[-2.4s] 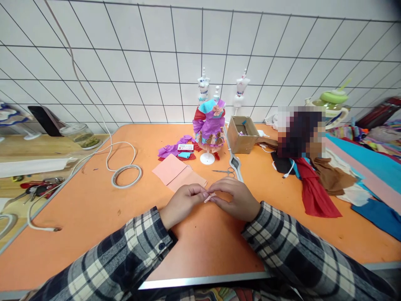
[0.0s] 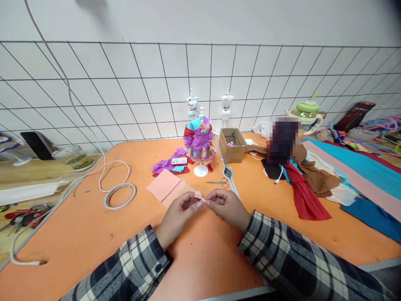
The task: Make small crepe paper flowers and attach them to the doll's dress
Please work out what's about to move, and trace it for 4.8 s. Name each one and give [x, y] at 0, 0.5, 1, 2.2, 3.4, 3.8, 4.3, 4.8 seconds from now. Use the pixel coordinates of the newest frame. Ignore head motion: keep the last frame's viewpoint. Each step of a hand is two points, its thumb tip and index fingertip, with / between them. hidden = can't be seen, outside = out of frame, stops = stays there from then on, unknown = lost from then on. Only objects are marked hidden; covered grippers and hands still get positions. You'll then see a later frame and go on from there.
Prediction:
small pink crepe paper flower: [200, 197] [201, 202] [202, 200] [202, 204] [202, 203] [203, 203] [194, 191] [203, 203]
small metal scissors: [221, 183] [221, 183] [221, 183] [221, 183] [218, 183] [220, 181] [211, 204] [214, 216]
left hand: [203, 202]/[203, 202] [208, 209]/[204, 214] [204, 207]/[204, 202] [206, 210]/[206, 213] [201, 205]/[203, 208] [204, 206]/[202, 210] [195, 195]/[196, 195] [203, 206]/[202, 207]
right hand: [204, 203]/[208, 205] [209, 203]/[206, 204] [207, 205]/[207, 206] [205, 207]/[200, 191] [223, 180]/[218, 180] [228, 183]/[224, 184] [209, 221]/[210, 214] [209, 232]/[212, 221]

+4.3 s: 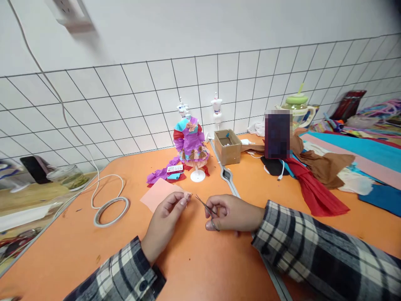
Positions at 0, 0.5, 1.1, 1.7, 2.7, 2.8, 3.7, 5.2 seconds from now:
small pink crepe paper flower: [188, 196] [198, 208] [197, 209] [198, 212] [193, 205] [193, 205] [183, 203] [198, 218]
small metal scissors: [207, 208] [210, 221] [211, 223] [212, 223] [220, 195] [222, 192] [222, 187] [222, 187]
left hand: [189, 199]/[191, 201] [198, 211]/[198, 213] [196, 212]/[196, 216] [198, 215]/[198, 219] [194, 204]/[199, 206] [192, 205]/[197, 205] [182, 201]/[184, 204] [194, 219]/[194, 211]
right hand: [206, 228]/[207, 220] [207, 241]/[211, 229] [207, 244]/[211, 231] [206, 242]/[209, 234] [220, 203]/[225, 197] [224, 200]/[226, 192] [201, 219]/[195, 213] [197, 218]/[198, 220]

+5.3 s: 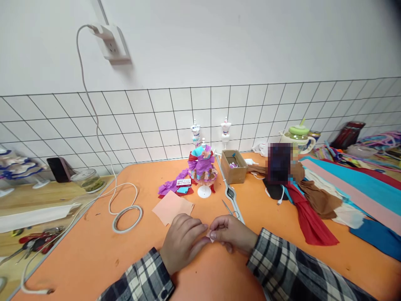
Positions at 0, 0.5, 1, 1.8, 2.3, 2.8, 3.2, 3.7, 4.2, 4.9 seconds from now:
small pink crepe paper flower: [211, 236] [209, 228] [208, 228] [209, 225] [209, 225] [209, 228] [210, 227] [208, 223] [208, 225] [209, 228]
left hand: [206, 237]/[206, 230] [207, 227]/[206, 229] [206, 225]/[206, 230] [208, 226]/[206, 224] [207, 223]/[207, 220] [208, 228]/[208, 230] [211, 230]/[209, 228] [208, 226]/[207, 229] [209, 229]/[207, 230] [212, 231]/[208, 233]
right hand: [209, 237]/[211, 235] [208, 231]/[212, 231] [207, 228]/[211, 230] [207, 227]/[212, 228] [208, 227]/[212, 226] [208, 230]/[210, 226] [210, 227]/[214, 228] [209, 228]/[212, 229] [209, 230]/[212, 232] [212, 231]/[214, 231]

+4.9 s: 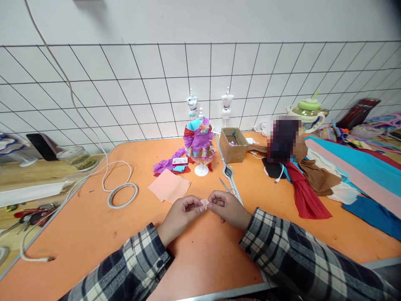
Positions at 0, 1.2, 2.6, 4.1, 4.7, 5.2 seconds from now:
right hand: [207, 207]/[210, 207] [204, 208]/[207, 208] [206, 207]/[209, 209] [206, 204]/[208, 206] [208, 202]/[205, 196] [207, 206]/[206, 204]

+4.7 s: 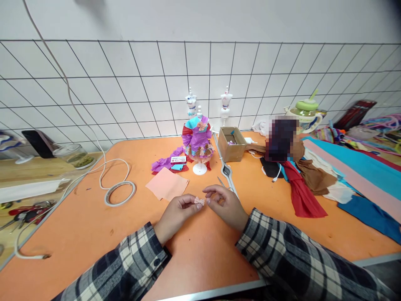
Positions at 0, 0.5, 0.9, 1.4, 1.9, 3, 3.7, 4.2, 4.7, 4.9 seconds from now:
right hand: [206, 200]/[203, 195] [204, 204]/[203, 203] [204, 205]/[206, 205] [203, 204]/[206, 205] [203, 204]/[205, 205] [204, 203]/[204, 201] [203, 203]/[204, 200] [202, 204]/[204, 203] [203, 201]/[203, 198] [205, 200]/[206, 201]

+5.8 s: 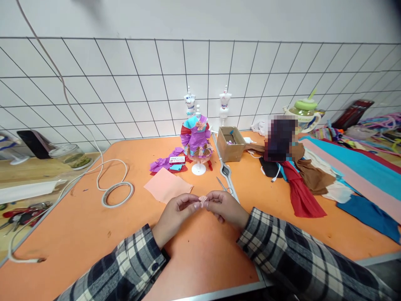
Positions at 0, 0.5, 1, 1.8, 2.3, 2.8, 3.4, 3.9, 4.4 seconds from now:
small pink crepe paper flower: [203, 201] [200, 204] [205, 193] [207, 201] [207, 202] [207, 202] [207, 202] hidden hidden
small metal scissors: [223, 186] [223, 186] [223, 186] [223, 184] [211, 197] [210, 194] [216, 199] [216, 199] hidden
white tape roll: [118, 195] [118, 195] [118, 195] [118, 195] [118, 194] [122, 186] [147, 176] [202, 194] [200, 193]
left hand: [202, 204]/[202, 205] [202, 203]/[203, 207] [206, 190]/[205, 195] [203, 203]/[208, 202] [127, 190]/[117, 186] [128, 185]/[119, 192] [149, 188]/[149, 173] [195, 210]/[212, 204] [192, 209]/[212, 202]
right hand: [202, 204]/[206, 206] [218, 192]/[217, 188] [208, 195]/[208, 195] [224, 190]/[225, 187] [216, 195]/[212, 198] [215, 195]/[208, 192] [216, 191]/[210, 185] [222, 189]/[215, 178] [213, 192]/[216, 194]

